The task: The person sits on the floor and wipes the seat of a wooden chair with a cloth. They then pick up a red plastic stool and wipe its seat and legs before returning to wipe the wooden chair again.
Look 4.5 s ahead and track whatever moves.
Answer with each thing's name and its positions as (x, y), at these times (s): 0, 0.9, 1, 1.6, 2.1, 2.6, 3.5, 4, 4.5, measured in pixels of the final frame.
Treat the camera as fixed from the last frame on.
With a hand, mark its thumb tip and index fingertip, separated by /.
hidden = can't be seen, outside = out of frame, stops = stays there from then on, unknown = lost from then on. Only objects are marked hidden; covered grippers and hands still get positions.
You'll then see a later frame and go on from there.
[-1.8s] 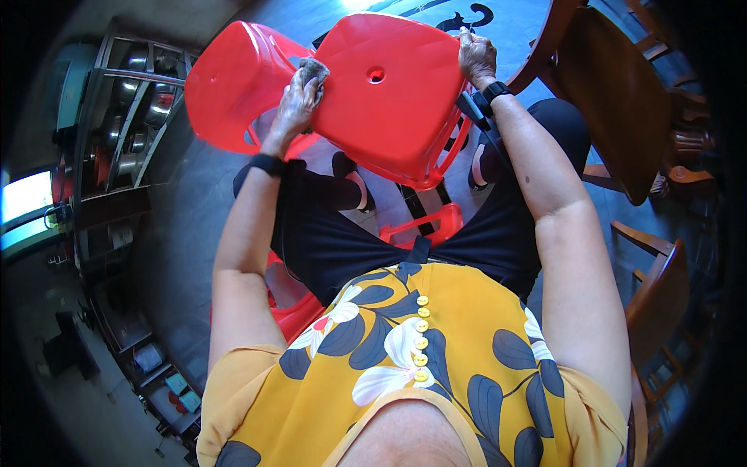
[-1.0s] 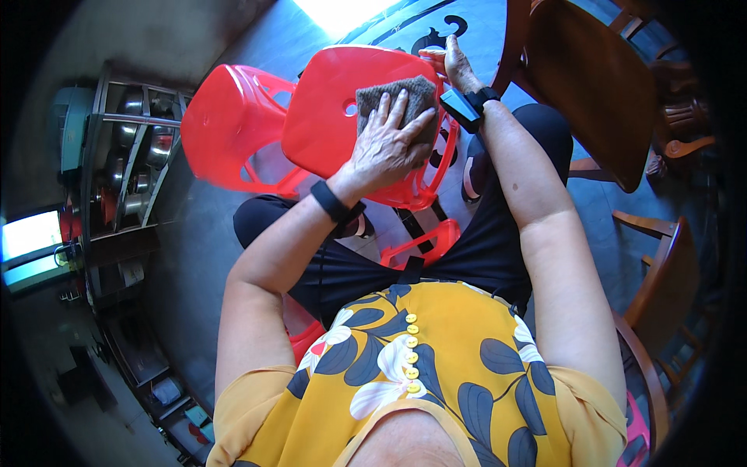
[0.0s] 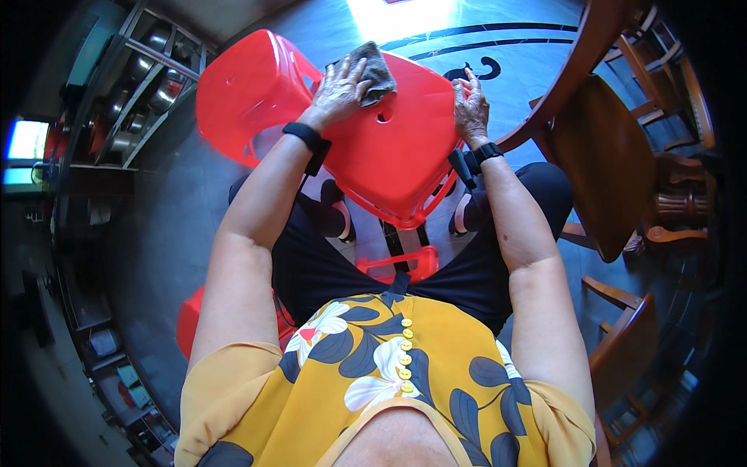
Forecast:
grey-brown cleaning cloth: (365, 75) (401, 168) (372, 155) (414, 175) (358, 111) (353, 118) (386, 171) (440, 156) (628, 187)
left hand: (369, 88)/(370, 76) (406, 200)/(418, 171) (375, 177)/(384, 151) (425, 201)/(434, 180) (382, 122)/(384, 100) (361, 138)/(367, 114) (380, 199)/(403, 182) (415, 131)/(429, 118) (394, 105)/(401, 100)
right hand: (455, 80)/(467, 69) (467, 83)/(468, 76) (467, 83)/(467, 76) (470, 82)/(467, 76) (468, 82)/(466, 78) (464, 83)/(463, 81) (455, 92)/(457, 77) (452, 159)/(437, 119) (619, 185)/(630, 187)

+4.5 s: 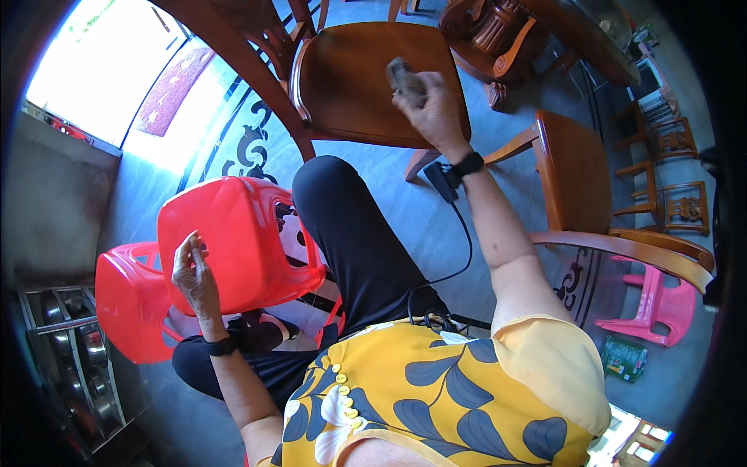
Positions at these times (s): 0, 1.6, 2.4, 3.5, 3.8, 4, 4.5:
grey-brown cleaning cloth: (406, 83) (439, 118) (418, 41) (381, 33) (378, 60) (370, 107) (346, 70)
left hand: (195, 242)/(197, 232) (206, 269)/(211, 261) (210, 272)/(216, 267) stops
right hand: (395, 93)/(409, 80) (430, 136)/(420, 111) (404, 48)/(402, 34) (360, 38)/(370, 20) (356, 70)/(362, 48) (348, 128)/(352, 96) (325, 79)/(330, 54)

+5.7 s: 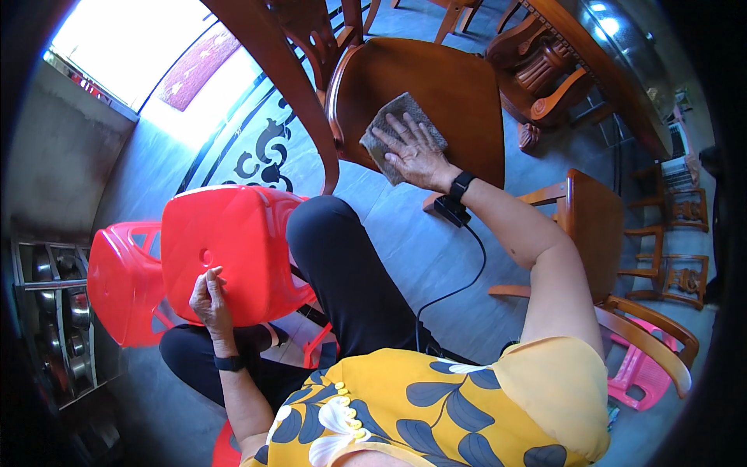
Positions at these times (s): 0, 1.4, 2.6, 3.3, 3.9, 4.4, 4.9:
grey-brown cleaning cloth: (403, 138) (385, 130) (361, 107) (383, 95) (400, 68) (421, 144) (441, 71)
right hand: (387, 158)/(375, 131) (365, 150)/(359, 122) (340, 125)/(334, 115) (362, 102)/(363, 78) (382, 73)/(383, 54) (408, 159)/(403, 132) (424, 73)/(427, 57)

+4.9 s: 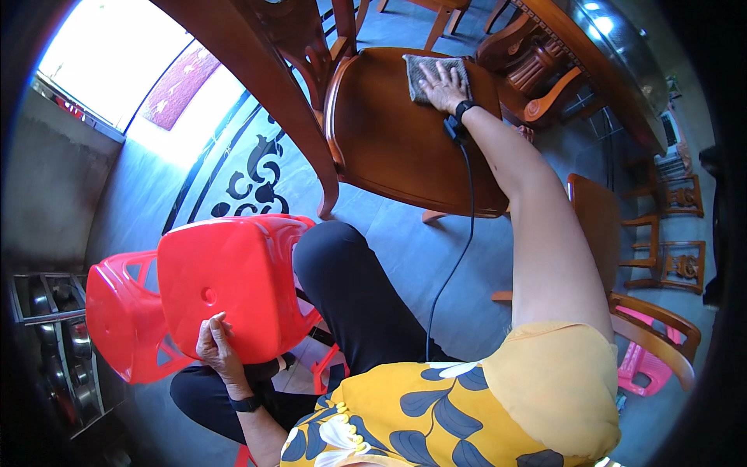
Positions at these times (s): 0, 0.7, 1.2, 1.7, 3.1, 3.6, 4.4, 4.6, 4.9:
grey-brown cleaning cloth: (437, 79) (454, 143) (480, 153) (475, 81) (370, 149) (433, 172) (404, 147) (379, 117) (376, 79)
left hand: (213, 319)/(224, 316) (210, 311)/(220, 304) (209, 315)/(220, 309) (208, 320)/(219, 316) (215, 309)/(224, 302) (209, 309)/(219, 301) (215, 311)/(224, 306) (216, 313)/(225, 310) (217, 318)/(227, 315)
right hand: (419, 82)/(422, 65) (440, 155)/(439, 128) (464, 155)/(470, 131) (462, 81)/(468, 65) (341, 173)/(336, 145) (432, 185)/(417, 171) (391, 162)/(377, 137) (363, 130)/(352, 108) (360, 86)/(354, 69)

